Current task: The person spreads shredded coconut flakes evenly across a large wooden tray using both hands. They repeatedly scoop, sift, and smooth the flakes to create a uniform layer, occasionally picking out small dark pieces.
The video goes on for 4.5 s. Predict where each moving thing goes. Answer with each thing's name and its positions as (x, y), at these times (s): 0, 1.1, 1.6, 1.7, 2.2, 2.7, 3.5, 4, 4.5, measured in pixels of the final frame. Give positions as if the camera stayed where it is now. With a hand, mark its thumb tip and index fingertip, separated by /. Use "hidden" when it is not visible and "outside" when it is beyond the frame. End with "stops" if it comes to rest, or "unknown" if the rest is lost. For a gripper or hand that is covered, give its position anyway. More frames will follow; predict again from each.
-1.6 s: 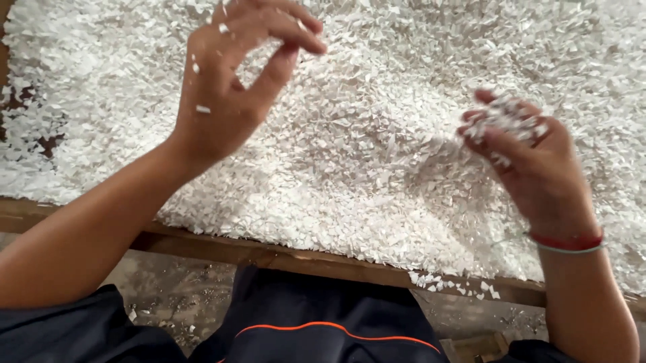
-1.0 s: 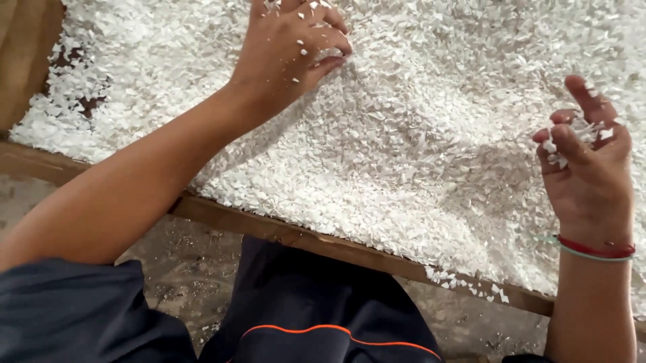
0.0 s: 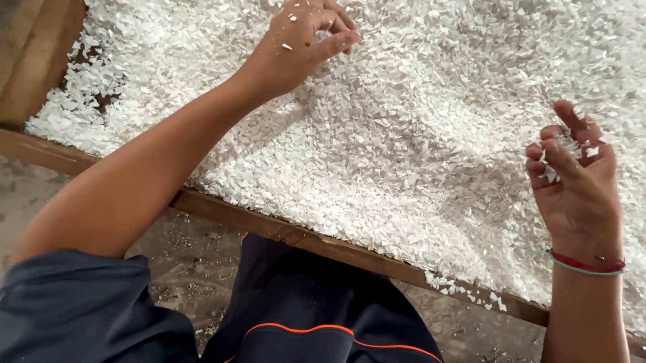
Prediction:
white shredded coconut flakes: (384, 126) (432, 165) (424, 173) (423, 175) (542, 159) (568, 146) (461, 134) (435, 147) (411, 159)
left hand: (358, 32)/(345, 53) (400, 268)/(422, 278) (404, 304)/(455, 291) (398, 286)/(459, 265) (431, 276)/(462, 283) (421, 260)/(457, 268) (413, 154)/(464, 174) unknown
right hand: (547, 142)/(560, 108) (514, 329)/(498, 303) (494, 341)/(461, 277) (510, 319)/(487, 253) (514, 306)/(475, 282) (475, 268)/(451, 261) (520, 182)/(499, 171) unknown

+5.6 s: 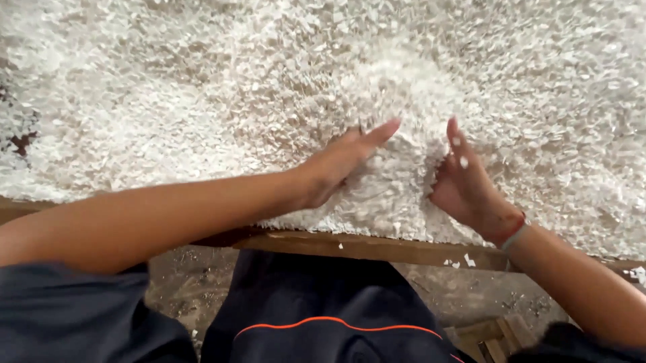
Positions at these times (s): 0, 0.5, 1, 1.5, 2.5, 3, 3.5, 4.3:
white shredded coconut flakes: (384, 116) (397, 105) (386, 98) (434, 134) (494, 143) (563, 148) (567, 158) (584, 159)
left hand: (398, 122)/(369, 140) (394, 122)/(358, 107) (375, 86)/(366, 71) (359, 63)/(381, 34) (531, 240)/(563, 238) (549, 231)/(562, 208) (557, 225)/(562, 205) (591, 208)/(642, 219)
right hand: (454, 121)/(403, 135) (460, 158)/(448, 138) (545, 100)/(552, 79) outside (558, 196)/(542, 172) outside/(635, 145) outside unknown

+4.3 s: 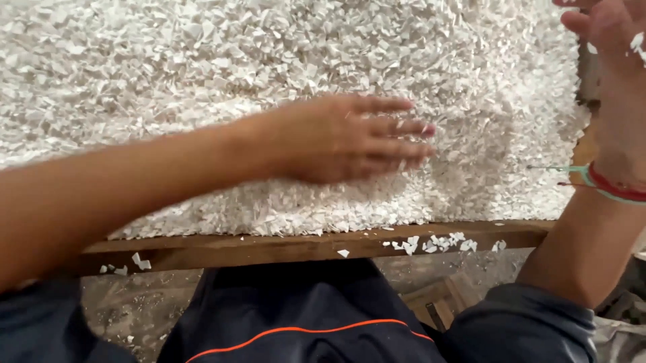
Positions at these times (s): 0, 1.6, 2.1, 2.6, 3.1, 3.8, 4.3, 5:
white shredded coconut flakes: (333, 101) (316, 116) (306, 111) (296, 121) (285, 133) (302, 108) (297, 100) (265, 77)
left hand: (355, 164)/(407, 169) (325, 34)/(315, 30) (378, 183)/(427, 167) unknown

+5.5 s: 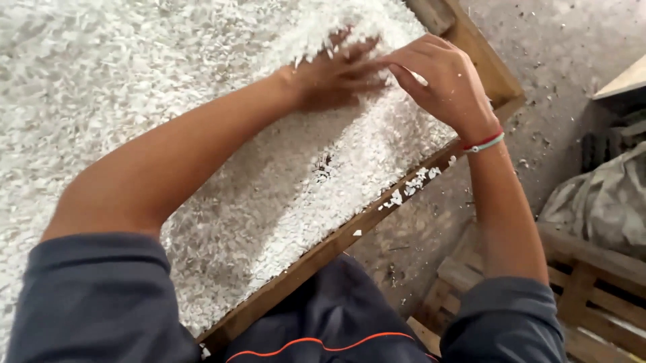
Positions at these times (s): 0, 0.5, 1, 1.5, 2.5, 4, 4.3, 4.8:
white shredded coconut flakes: (252, 121) (225, 171) (210, 196) (198, 218) (254, 184) (200, 202) (198, 194) (206, 182)
left hand: (361, 97)/(389, 86) (233, 82)/(227, 82) (146, 314)/(191, 285) (233, 276)/(263, 270) (147, 243)/(162, 217) (158, 245)/(142, 207) (167, 200)/(152, 184) (189, 223)/(161, 202)
right hand: (387, 65)/(377, 62) (351, 141)/(344, 151) (344, 176)/(340, 176) (252, 200)/(256, 250) (355, 126)/(318, 114) (273, 123)/(290, 131) (207, 163)/(210, 172) (280, 190)/(272, 196)

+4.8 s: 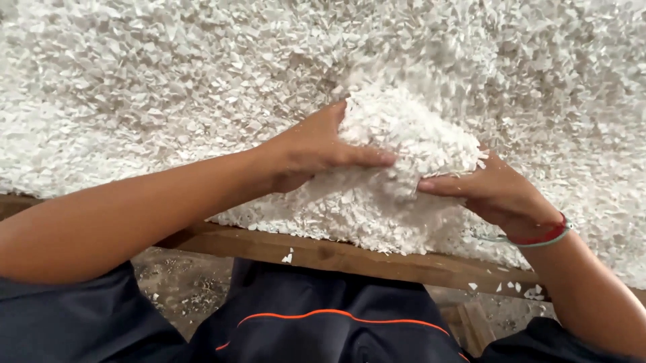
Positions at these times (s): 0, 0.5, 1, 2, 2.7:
white shredded coconut flakes: (394, 121) (386, 121) (382, 127) (350, 139) (321, 122)
left hand: (395, 163)/(344, 102) (385, 137)/(336, 91) (377, 103)/(381, 104) (354, 65)/(365, 13) (371, 221)/(410, 189)
right hand: (443, 188)/(426, 184) (449, 173)/(442, 136) (481, 154)/(498, 94) (599, 89)/(570, 86) (402, 163)/(381, 130)

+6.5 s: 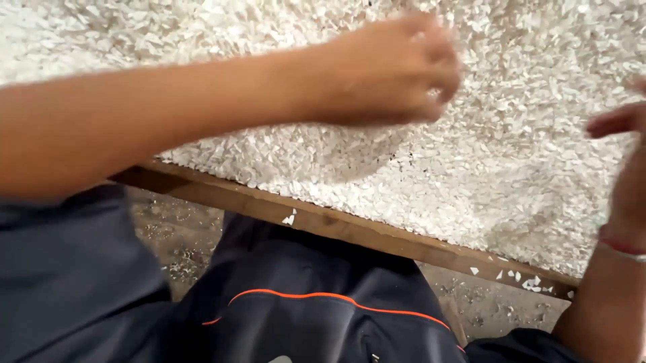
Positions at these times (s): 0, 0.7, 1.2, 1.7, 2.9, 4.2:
white shredded coconut flakes: (363, 131) (343, 97) (337, 92) (310, 89) (310, 89) (389, 53)
left hand: (434, 106)/(421, 106) (371, 141)/(391, 111) (371, 152)/(388, 103) outside unknown

